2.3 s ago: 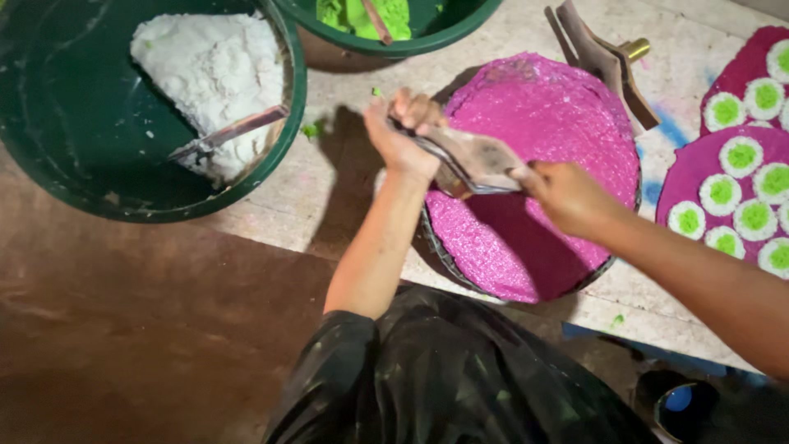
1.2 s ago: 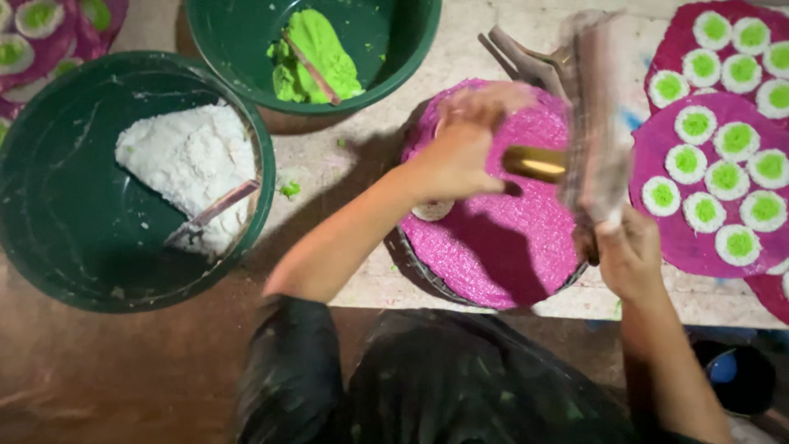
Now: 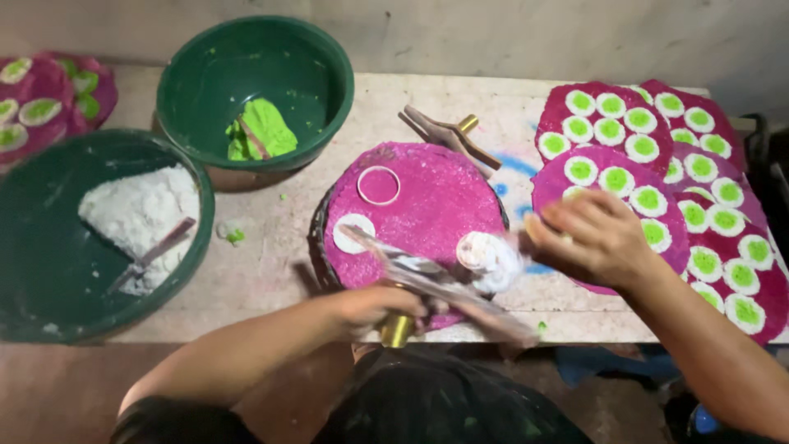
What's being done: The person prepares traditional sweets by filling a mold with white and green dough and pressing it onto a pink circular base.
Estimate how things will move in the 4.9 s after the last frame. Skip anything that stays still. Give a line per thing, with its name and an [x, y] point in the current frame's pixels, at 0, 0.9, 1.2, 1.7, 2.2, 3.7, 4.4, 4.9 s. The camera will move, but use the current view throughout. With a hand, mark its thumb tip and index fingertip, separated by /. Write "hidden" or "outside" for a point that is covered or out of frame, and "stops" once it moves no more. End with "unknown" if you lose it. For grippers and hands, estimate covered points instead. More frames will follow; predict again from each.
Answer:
wooden press mold with brass tube: [413, 286] [323, 267] [192, 289] outside outside outside outside outside
wooden press plunger with pink peg: [493, 259] [335, 226] [142, 258] outside outside outside outside outside
wooden spatula with white-coated tip: [155, 253] [155, 253] [155, 253] [155, 253] [107, 284] outside stops
lump of white dough: [145, 220] [145, 220] [145, 220] [139, 241] [77, 250] [137, 263] [145, 283] [99, 281]
left hand: [410, 314]/[434, 305] [334, 299]/[340, 281] [208, 316]/[213, 311] outside outside outside outside outside
right hand: [517, 250]/[525, 223] [384, 260]/[373, 242] [200, 276]/[167, 276] [165, 224]/[136, 216] [210, 289]/[202, 285] [115, 227]/[123, 231] [133, 256]/[150, 260] [117, 294]/[108, 268]

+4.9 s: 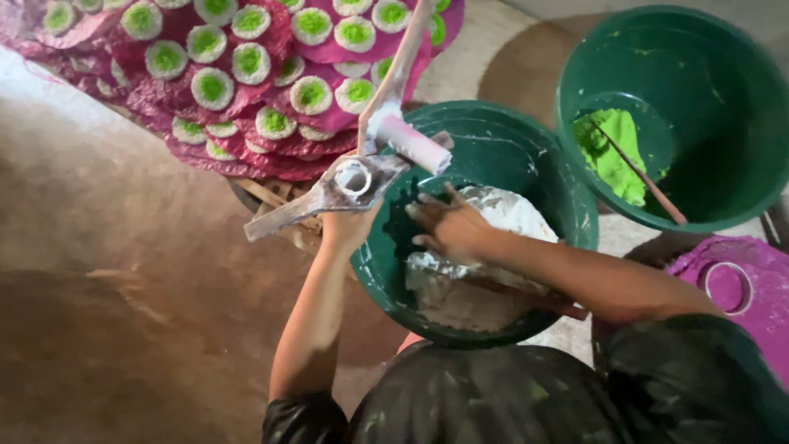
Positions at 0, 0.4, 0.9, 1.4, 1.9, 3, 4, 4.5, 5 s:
wooden press mold with brass tube: [353, 181] [359, 186] [362, 172] [360, 176] [366, 175] [364, 169] [370, 170] stops
wooden press plunger with pink peg: [386, 127] [393, 138] [399, 123] [394, 128] [398, 130] [399, 122] [403, 128] stops
wooden spatula with white-coated tip: [518, 295] [518, 295] [465, 273] [482, 205] [485, 210] [443, 259] [555, 206] [595, 235] [595, 235]
lump of white dough: [481, 257] [481, 276] [481, 276] [481, 276] [481, 276] [481, 276] [481, 276] [486, 252] [482, 268]
left hand: [384, 186]/[371, 165] [387, 187]/[377, 168] [388, 182]/[373, 159] [385, 186]/[372, 164] [389, 187]/[374, 163] [389, 183]/[376, 158] [399, 178]/[378, 156] stops
right hand: [424, 242]/[418, 207] [475, 187]/[462, 156] [490, 279]/[485, 263] [467, 221]/[473, 221] [486, 216]/[476, 212] [464, 284]/[440, 253] [546, 213]/[521, 204] [416, 268]/[410, 262] [452, 231]/[434, 232]

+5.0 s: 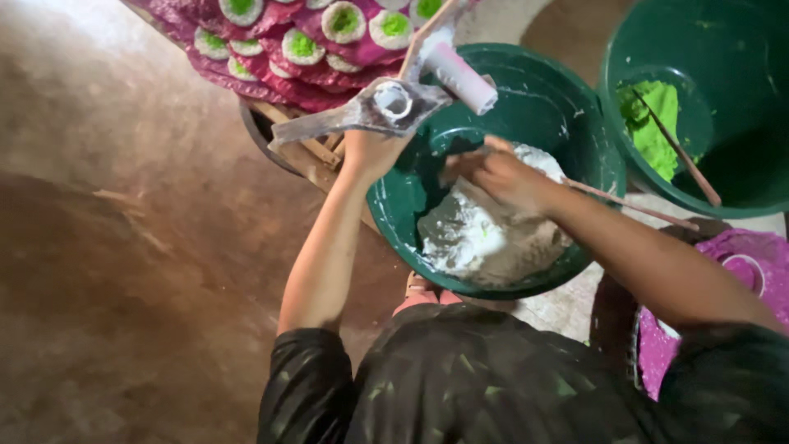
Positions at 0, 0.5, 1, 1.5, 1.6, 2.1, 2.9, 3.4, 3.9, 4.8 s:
wooden press mold with brass tube: [392, 104] [393, 104] [391, 101] [387, 103] [388, 106] [398, 105] [398, 107] [392, 100] [396, 103] [425, 137]
wooden press plunger with pink peg: [438, 57] [438, 58] [438, 46] [437, 53] [439, 59] [448, 59] [446, 65] [437, 51] [444, 59] [477, 69]
wooden spatula with white-coated tip: [616, 200] [616, 200] [616, 200] [616, 200] [616, 200] [616, 200] [616, 200] [578, 176] [505, 218] [632, 204]
lump of white dough: [496, 220] [507, 203] [525, 184] [526, 191] [528, 190] [522, 191] [522, 223] [522, 243] stops
left hand: [418, 117]/[405, 92] [424, 117]/[410, 93] [422, 114]/[407, 88] [416, 124]/[405, 97] [417, 123]/[407, 96] [430, 118]/[414, 94] [423, 118]/[412, 95] [418, 115]/[406, 90] [418, 121]/[408, 94] [448, 140]/[435, 99]
right hand: [468, 184]/[449, 185] [428, 200]/[423, 161] [460, 246]/[437, 206] [459, 259]/[434, 219] [453, 254]/[433, 208] [427, 250]/[405, 204] [444, 222]/[441, 187] [575, 188]/[575, 179] [529, 228]/[490, 212] [631, 218]/[590, 207]

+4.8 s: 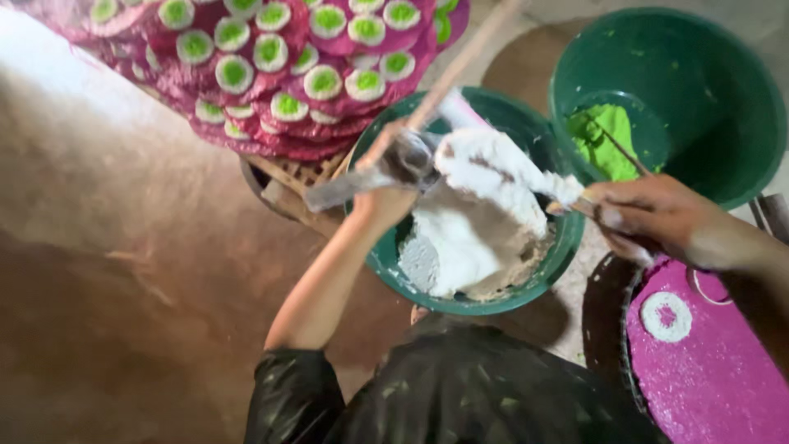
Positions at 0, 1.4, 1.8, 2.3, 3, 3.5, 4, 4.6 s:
wooden press mold with brass tube: [404, 163] [427, 199] [409, 190] [417, 187] [416, 190] [403, 150] [392, 138] [557, 277]
wooden press plunger with pink peg: [444, 101] [481, 150] [457, 136] [452, 136] [457, 133] [424, 88] [404, 83] [774, 275]
wooden spatula with white-coated tip: [579, 201] [591, 183] [574, 185] [605, 199] [571, 208] [475, 235] [479, 242] hidden
left hand: [425, 164]/[410, 129] [444, 210]/[439, 173] [427, 197]/[419, 158] [434, 196]/[421, 155] [428, 191]/[418, 152] [425, 157]/[404, 117] [379, 128]/[373, 105] [582, 315]/[607, 265]
right hand: [590, 217]/[557, 212] [525, 215]/[517, 202] [606, 216]/[581, 200] [568, 211]/[548, 200] [527, 222]/[507, 209] [491, 250]/[478, 224] [482, 258]/[474, 237] outside

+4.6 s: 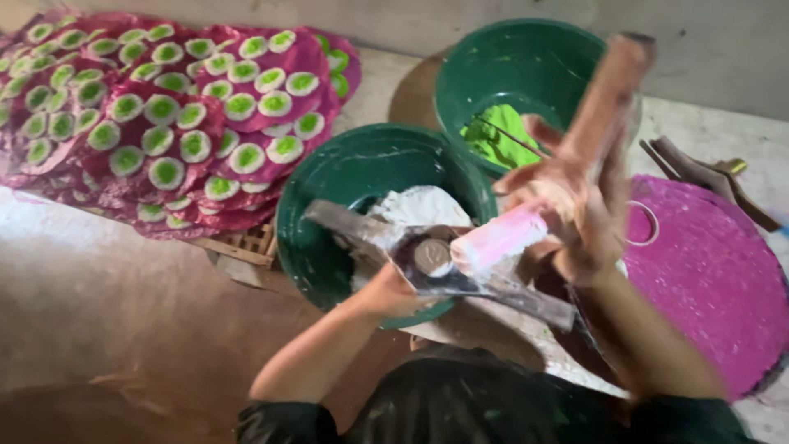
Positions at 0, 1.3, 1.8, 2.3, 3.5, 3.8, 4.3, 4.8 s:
wooden press mold with brass tube: [432, 261] outside outside [784, 292] outside outside [715, 296] [681, 259]
wooden press plunger with pink peg: [555, 203] outside outside outside outside outside [780, 286] [719, 242]
thin white plastic ring: [639, 223] [639, 223] [639, 223] [639, 223] [639, 265] [647, 267] [737, 240] [737, 240]
round tray with pink sheets: [684, 284] [684, 268] [718, 270] [726, 252] stops
left hand: [461, 287]/[468, 237] [580, 212]/[572, 200] [598, 301]/[575, 268] [622, 237]/[619, 223] [634, 297]/[655, 276] [639, 303]/[662, 286] [671, 200]/[727, 184] [607, 183]/[627, 178]
right hand: [571, 198]/[582, 115] outside outside outside outside outside outside/[756, 368] [753, 266]/[750, 308]

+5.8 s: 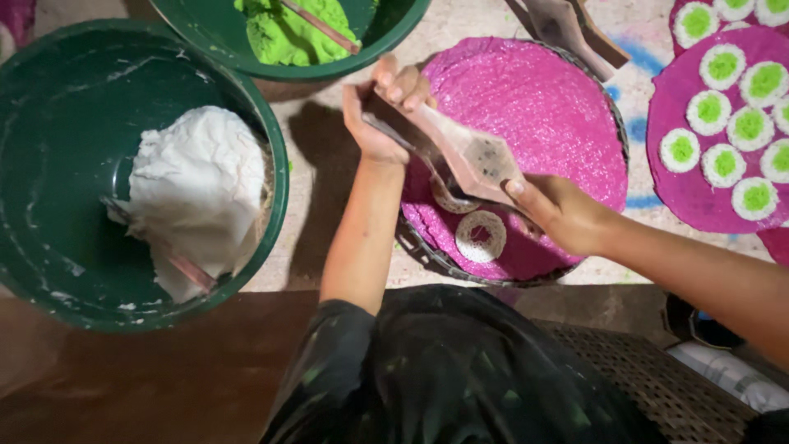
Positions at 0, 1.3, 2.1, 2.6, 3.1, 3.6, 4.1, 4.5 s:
wooden press mold with brass tube: [450, 179] [650, 215] [597, 205] [481, 185] [468, 177] [451, 167] [586, 150] [643, 184]
wooden press plunger with pink peg: [481, 158] [718, 240] [663, 215] [519, 156] [495, 152] [476, 148] [640, 139] [704, 189]
thin white plastic ring: [454, 195] [454, 195] [463, 166] [453, 180] [453, 180] [453, 180] [459, 171] [479, 125]
left hand: [347, 92]/[382, 92] [411, 138]/[399, 88] [453, 199]/[458, 180] [375, 68]/[415, 86] [368, 84]/[390, 104] [355, 65]/[376, 90] [460, 196]/[462, 124] [476, 160]/[471, 73]
right hand: [510, 184]/[511, 205] [701, 272]/[623, 253] [649, 252]/[583, 237] [552, 176]/[548, 218] [529, 164]/[551, 207] [507, 168]/[510, 182] [671, 189]/[618, 207] [703, 247]/[631, 230]

